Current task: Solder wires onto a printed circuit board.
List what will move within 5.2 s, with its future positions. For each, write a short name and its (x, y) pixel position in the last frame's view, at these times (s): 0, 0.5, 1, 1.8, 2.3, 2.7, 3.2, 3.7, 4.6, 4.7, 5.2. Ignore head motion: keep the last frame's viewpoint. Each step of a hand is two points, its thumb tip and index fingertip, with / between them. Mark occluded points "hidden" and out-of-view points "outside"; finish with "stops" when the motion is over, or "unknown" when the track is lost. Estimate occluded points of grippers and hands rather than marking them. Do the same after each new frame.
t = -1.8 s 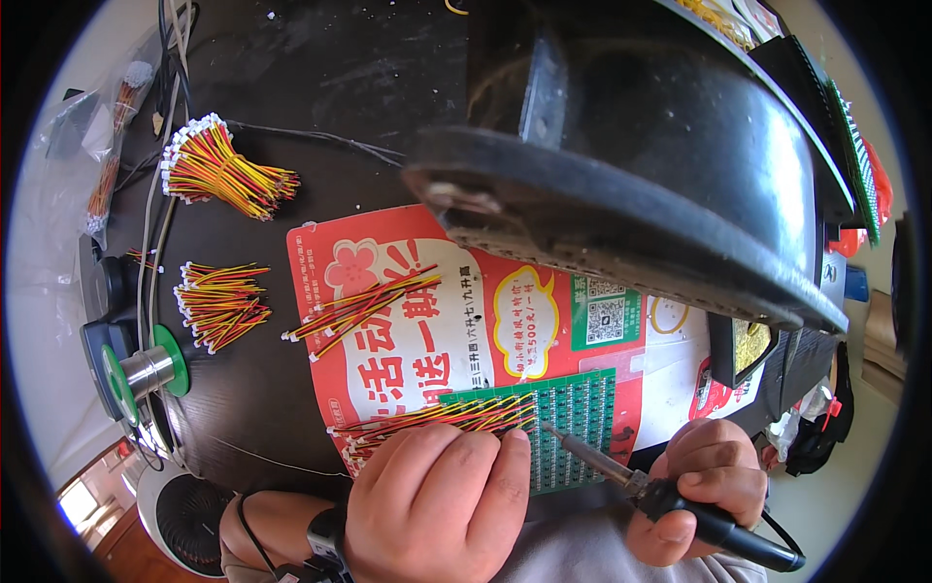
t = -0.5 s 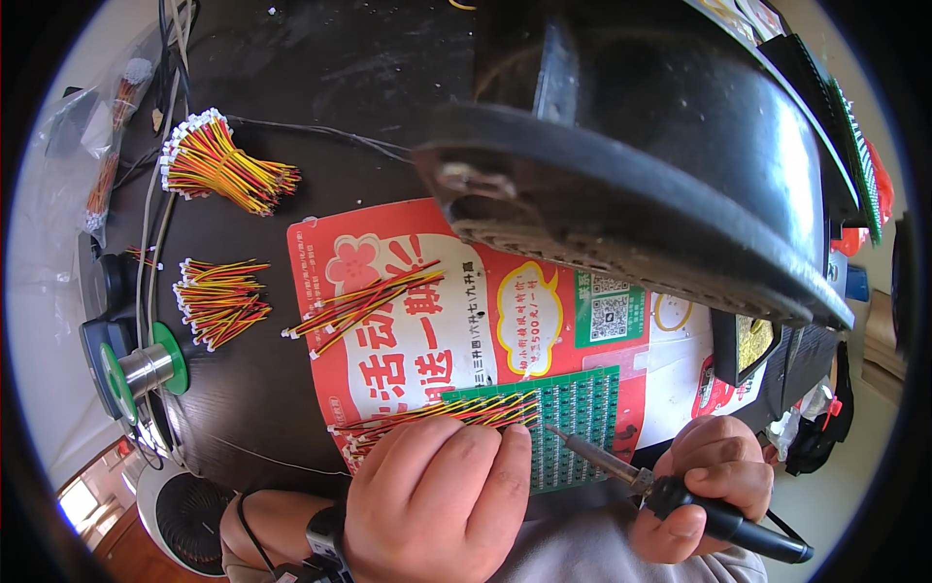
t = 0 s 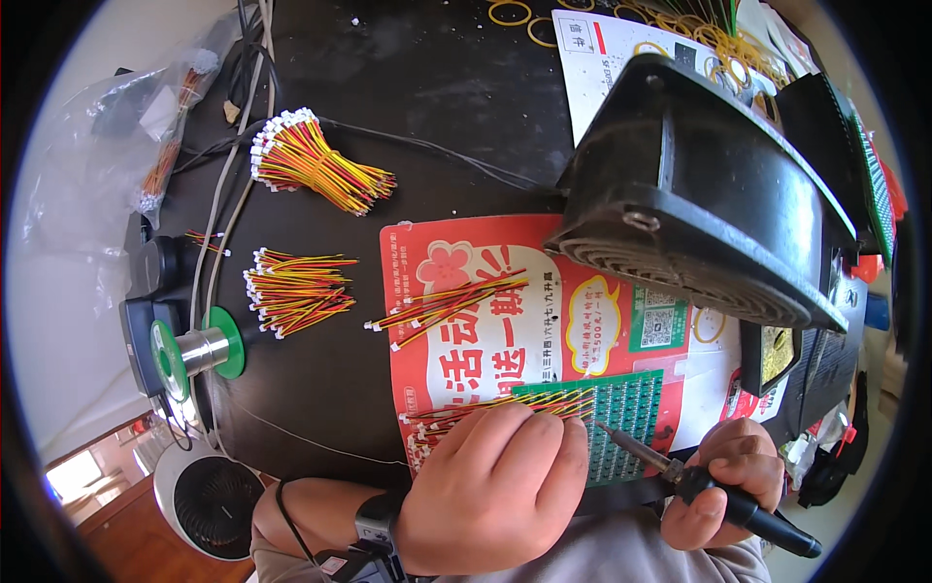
red and yellow connector wire: hidden (426, 307) (380, 323) (576, 466) (586, 460) (565, 427) stops
left hand: (551, 447)/(575, 429) (350, 335)/(366, 296) (388, 382)/(374, 372) (562, 469)/(588, 446) (559, 463)/(597, 455) (545, 453)/(583, 435) (536, 455)/(568, 432) (534, 455)/(567, 431) (545, 454)/(566, 439) (546, 455)/(567, 439) (569, 445)/(575, 440)
right hand: (701, 509)/(725, 465) (710, 498)/(727, 466) (695, 513)/(720, 468) (701, 511)/(723, 466) (703, 506)/(725, 464) (688, 517)/(717, 468) (681, 511)/(714, 469) (699, 516)/(723, 471) (679, 513)/(708, 473) (678, 514)/(707, 474) (682, 520)/(710, 477)

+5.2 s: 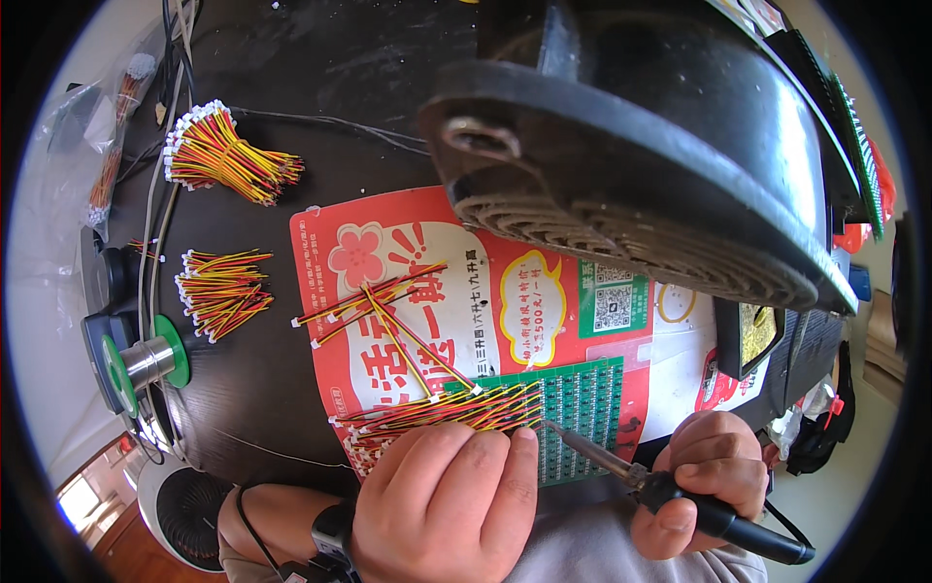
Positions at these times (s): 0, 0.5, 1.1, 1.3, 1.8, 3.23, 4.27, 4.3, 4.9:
black-handled soldering iron: (663, 491) (658, 494) (665, 493) (665, 494) (658, 496) (676, 493) stops
small bunch of red and yellow wires: (412, 341) (412, 341) (412, 341) (412, 341) (412, 341) (427, 346) (389, 299) (388, 299) (375, 307)
left hand: (519, 446)/(524, 442) (512, 451)/(517, 438) (520, 457)/(524, 445) (506, 453)/(530, 436) (498, 454)/(517, 437) (375, 365)/(403, 323) (342, 369)/(361, 350) (343, 369)/(363, 352) (324, 353)/(322, 329)
right hand: (653, 530)/(686, 476) (652, 525)/(685, 471) (663, 530)/(693, 474) (663, 526)/(692, 473) (652, 523)/(685, 474) (682, 516)/(701, 469) (684, 500)/(705, 464) stops

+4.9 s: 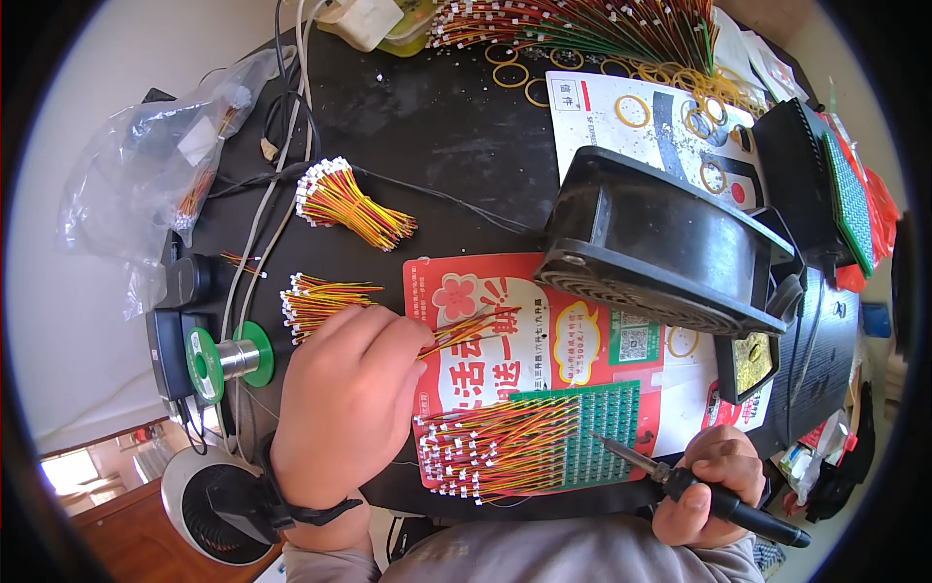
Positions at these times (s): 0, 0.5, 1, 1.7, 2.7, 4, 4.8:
black-handled soldering iron: (684, 487) (684, 486) (686, 488) (683, 488) (678, 486) (669, 492) (662, 493)
small bunch of red and yellow wires: (454, 335) (457, 326) (473, 355) (543, 407) (544, 471) (546, 440) (547, 445)
left hand: (413, 366)/(417, 345) (408, 359)/(415, 337) (422, 385)/(453, 345) (529, 458)/(538, 374) (555, 469)/(576, 461) (542, 467)/(558, 444) (542, 467)/(557, 452)
right hand: (684, 492)/(703, 467) (683, 491)/(702, 466) (681, 493)/(703, 468) (680, 501)/(700, 471) (676, 497)/(698, 468) (663, 505)/(688, 476) (649, 507)/(678, 477)

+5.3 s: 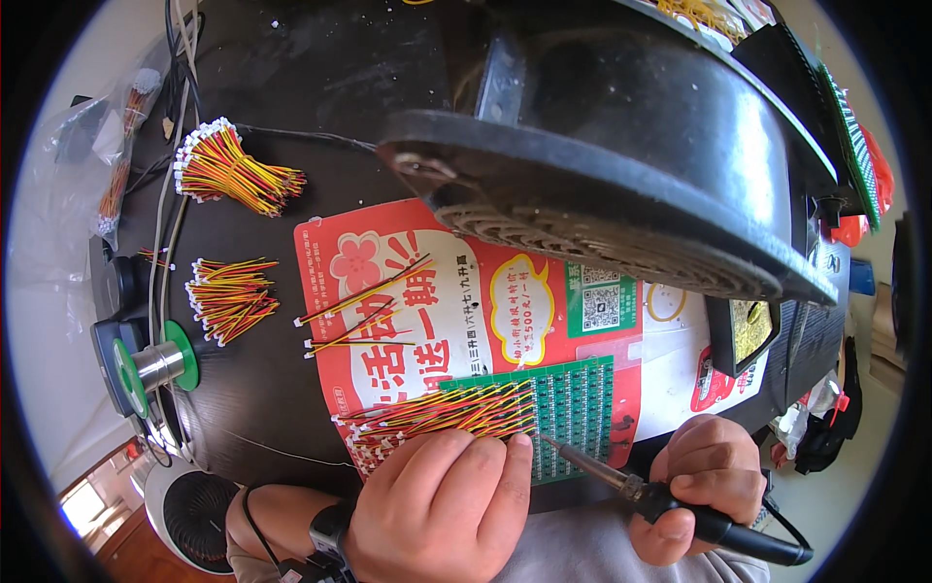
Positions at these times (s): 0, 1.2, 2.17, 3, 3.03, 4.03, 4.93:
red and yellow connector wire: (363, 294) (363, 294) (363, 294) (326, 301) (317, 299) (536, 471) (509, 437)
left hand: (504, 465)/(515, 445) (495, 467)/(517, 447) (503, 463)/(513, 447) (260, 339)/(264, 312) (259, 337)/(262, 311) (508, 469)/(531, 463) (499, 470)/(514, 449)
right hand: (645, 523)/(678, 480) (641, 515)/(672, 478) (674, 517)/(696, 476) (668, 508)/(690, 468) (669, 509)/(690, 468) (663, 521)/(692, 475) unknown

